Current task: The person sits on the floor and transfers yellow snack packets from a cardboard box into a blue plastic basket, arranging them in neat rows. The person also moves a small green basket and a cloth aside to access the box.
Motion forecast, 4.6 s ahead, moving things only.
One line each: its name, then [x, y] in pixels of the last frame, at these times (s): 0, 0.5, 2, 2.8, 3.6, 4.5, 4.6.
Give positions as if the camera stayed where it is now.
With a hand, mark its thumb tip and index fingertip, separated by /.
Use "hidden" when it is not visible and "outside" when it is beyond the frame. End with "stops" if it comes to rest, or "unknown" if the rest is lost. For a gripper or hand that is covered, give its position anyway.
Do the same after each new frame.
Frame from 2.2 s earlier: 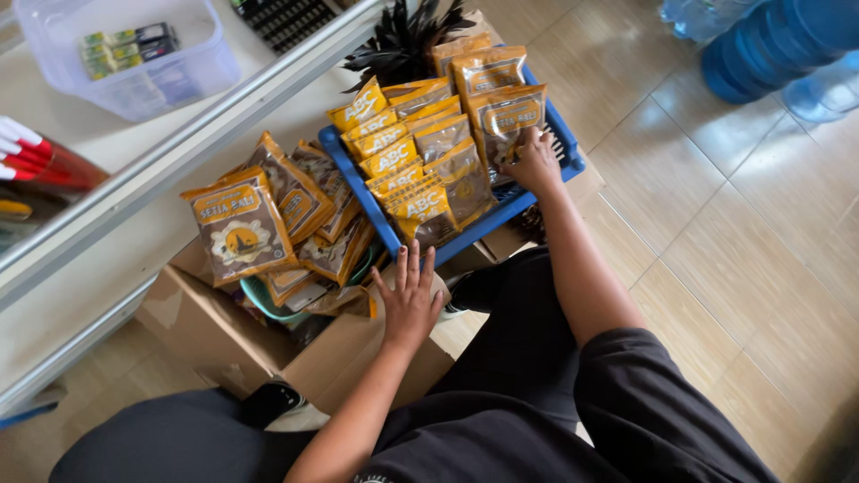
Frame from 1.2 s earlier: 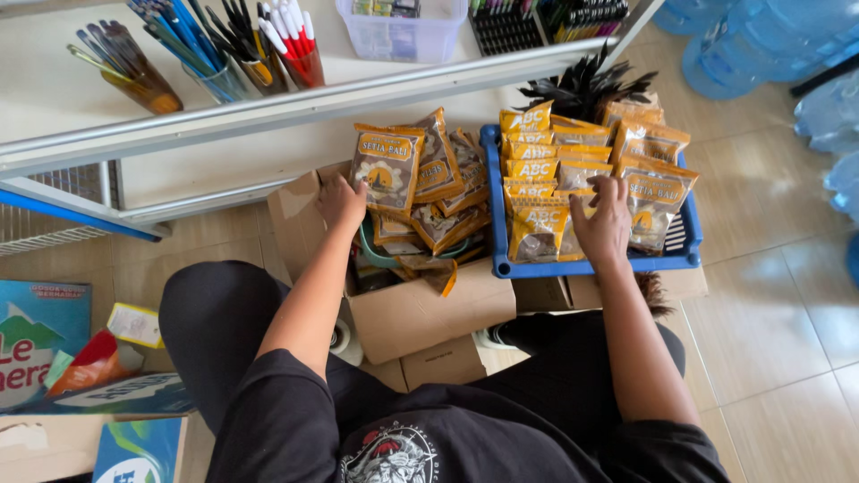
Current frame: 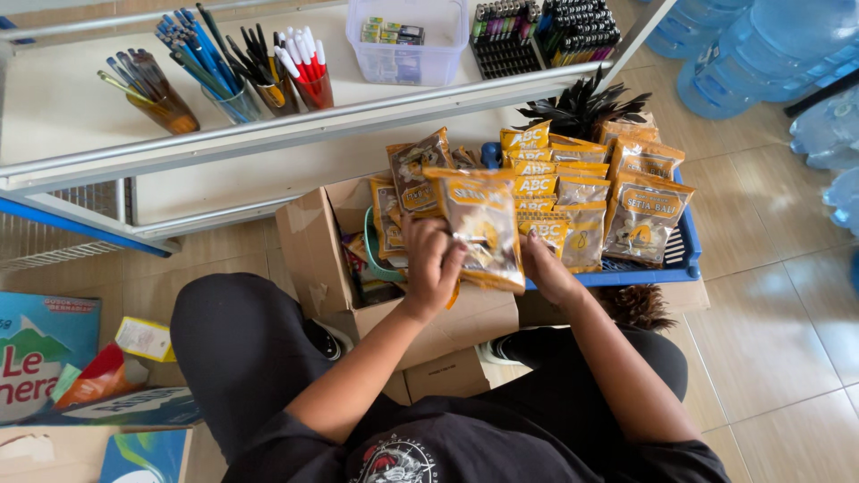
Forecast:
orange-brown Setia Bali packet: [476, 225] [477, 252] [643, 228] [637, 224] [643, 219] stops
left hand: [464, 246]/[454, 247] [448, 273]/[432, 259] [522, 305]/[527, 266] [519, 306]/[523, 265] stops
right hand: [530, 236]/[500, 238] [496, 266]/[491, 249] [664, 214]/[679, 205] [613, 253]/[642, 270] [594, 228]/[628, 216] [588, 241]/[610, 242] [579, 251]/[598, 250]

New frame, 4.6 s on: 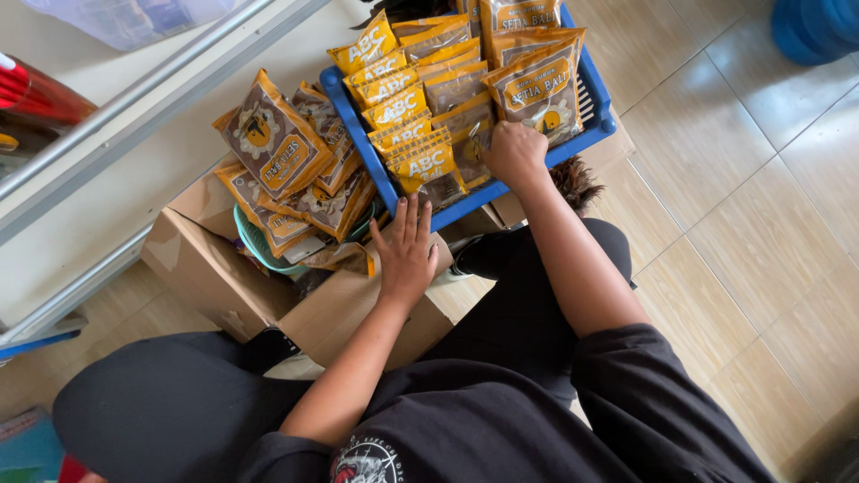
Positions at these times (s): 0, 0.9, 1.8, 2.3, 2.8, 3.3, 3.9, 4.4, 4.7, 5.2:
orange-brown Setia Bali packet: [538, 91] [531, 99] [539, 74] [527, 93] [532, 73] stops
orange-brown Setia Bali packet: [272, 137] [272, 137] [272, 137] [272, 137] [272, 137] [272, 137] [274, 138] [239, 268] [309, 302] [321, 274]
left hand: [437, 248]/[427, 206] [436, 246]/[427, 206] [439, 249]/[429, 206] [438, 246]/[427, 203] [418, 258]/[396, 219] [247, 264]/[237, 264] [256, 281]/[233, 266] [249, 292]/[171, 260] [295, 302]/[282, 289] [283, 275]/[289, 262]
right hand: [484, 158]/[503, 149] [524, 148]/[575, 104] [503, 114]/[554, 97] [501, 132]/[564, 91] [458, 120]/[463, 97] [355, 229]/[340, 216] [320, 165]/[333, 138] [246, 259]/[225, 255] [260, 295]/[242, 292] [355, 298]/[354, 236]

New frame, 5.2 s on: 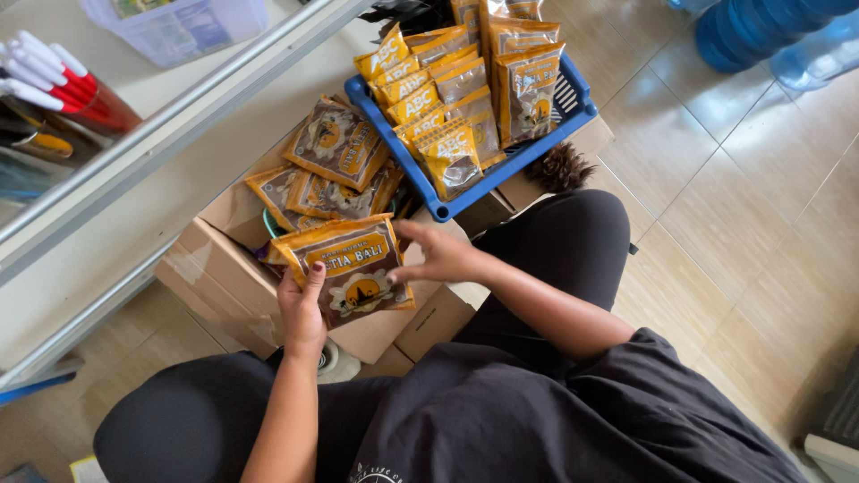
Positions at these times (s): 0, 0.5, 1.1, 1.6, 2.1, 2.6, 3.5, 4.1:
orange-brown Setia Bali packet: [346, 268] [485, 115] [511, 109] [494, 104] [501, 105] [517, 90] [526, 87] [537, 89]
left hand: [317, 266]/[320, 255] [408, 205]/[373, 182] [418, 211]/[377, 184] [421, 211]/[380, 184] [424, 208]/[385, 181] [422, 208]/[387, 186] [419, 208]/[386, 191] [420, 211]/[389, 194]
right hand: [390, 280]/[383, 224] [514, 116]/[513, 86] [546, 99]/[554, 81] [479, 152]/[501, 104] [487, 155]/[529, 107] [501, 133]/[544, 97] [485, 117]/[529, 59] [500, 111]/[545, 62]

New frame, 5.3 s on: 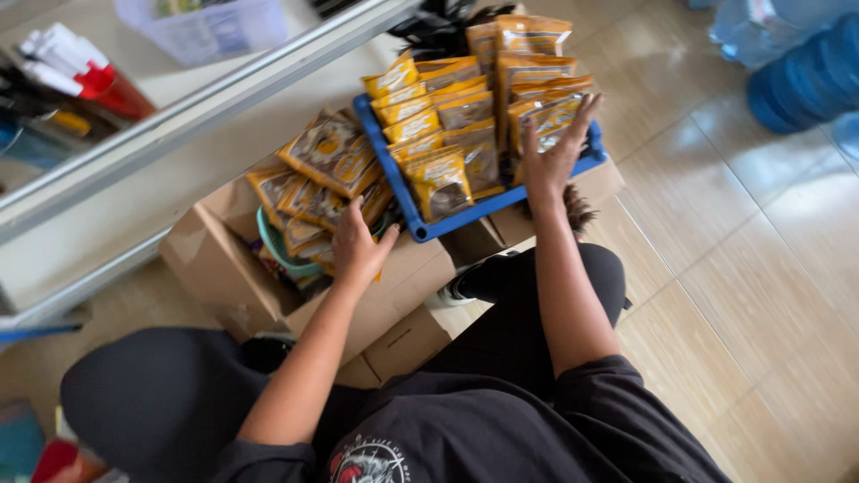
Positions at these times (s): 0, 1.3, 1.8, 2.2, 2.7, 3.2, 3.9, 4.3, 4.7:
blue plastic basket: [479, 145] [479, 145] [479, 145] [479, 145] [479, 145] [479, 145] [479, 145] [455, 138] [457, 128]
orange-brown Setia Bali packet: [550, 123] [521, 135] stops
orange-brown Setia Bali packet: [331, 152] [307, 134] [274, 238] [279, 247] [306, 240] [341, 261] [572, 100] [625, 100] [618, 106]
left hand: [396, 227]/[358, 196] [275, 272]/[260, 255] [265, 275]/[223, 250] [252, 278]/[251, 254] [304, 286]/[306, 268] [335, 300]/[336, 285] [381, 259]/[370, 236] [433, 241]/[432, 204] [400, 214]/[403, 187]
right hand: [529, 122]/[599, 97] [325, 170]/[325, 167] [256, 207]/[257, 195] [282, 254]/[278, 212] [326, 268]/[322, 249] [349, 274]/[339, 238] [564, 117]/[578, 99] [616, 110]/[634, 102] [611, 111]/[623, 103]

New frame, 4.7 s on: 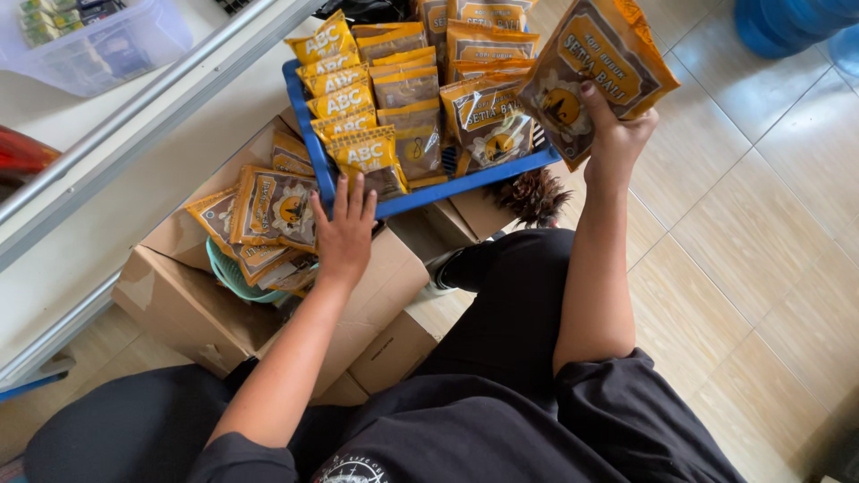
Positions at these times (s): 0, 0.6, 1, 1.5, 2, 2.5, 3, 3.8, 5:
orange-brown Setia Bali packet: [491, 68] [491, 68] [491, 68] [528, 112] [539, 144] [527, 134] [494, 119] [496, 122] [520, 104]
orange-brown Setia Bali packet: [490, 122] [490, 122] [498, 127] [517, 139] [527, 162] [517, 159] [484, 149] [486, 152] [508, 142]
orange-brown Setia Bali packet: [595, 76] [594, 77] [629, 71] [644, 65] [483, 90] [483, 71] [469, 62] [495, 77] [487, 69]
left hand: [374, 221]/[373, 192] [398, 207]/[375, 157] [504, 110]/[485, 53] [516, 152]/[509, 114] [519, 176]/[515, 139] [521, 148]/[497, 90] [445, 75]/[414, 63] [466, 113]/[455, 97] [469, 77]/[454, 64]
right hand: [586, 87]/[599, 76] [585, 88]/[598, 76] [623, 82]/[632, 78] [630, 86]/[652, 78] [529, 97]/[532, 88] [558, 90]/[556, 91] [508, 180]/[524, 119] [511, 166]/[528, 125] [522, 133]/[547, 82]

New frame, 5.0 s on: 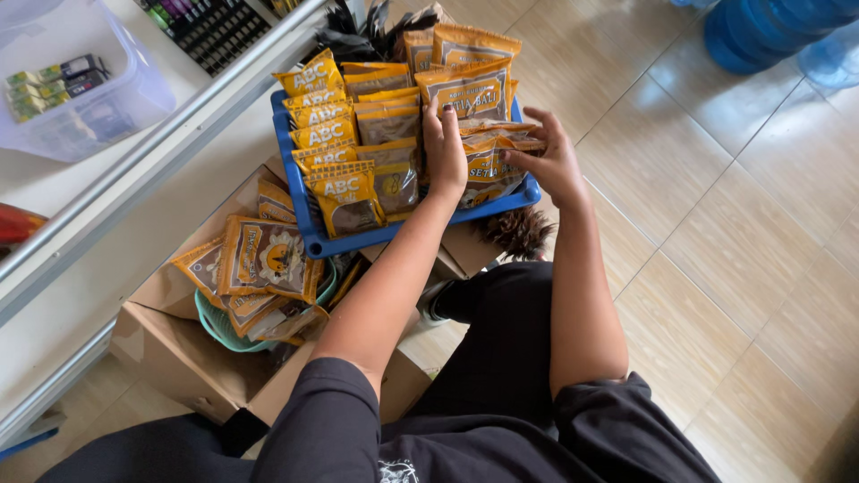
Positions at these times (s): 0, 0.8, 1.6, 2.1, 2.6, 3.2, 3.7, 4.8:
orange-brown Setia Bali packet: [499, 130] [476, 123] stops
small clear yellow-edged sachet: hidden [307, 329] [307, 329] [308, 330] [289, 318] [280, 312] [291, 304] [387, 183]
left hand: [448, 108]/[434, 95] [255, 275]/[256, 253] [208, 328]/[220, 340] [227, 340]/[222, 325] [260, 332]/[267, 324] [245, 328]/[257, 326] [252, 335]/[260, 316] [233, 312]/[251, 301]
right hand: [504, 158]/[524, 108] [492, 148]/[526, 95] [323, 291]/[309, 278] [324, 317]/[322, 302] [312, 310]/[311, 304] [300, 340]/[299, 326] [332, 319]/[318, 307] [405, 187]/[396, 165]

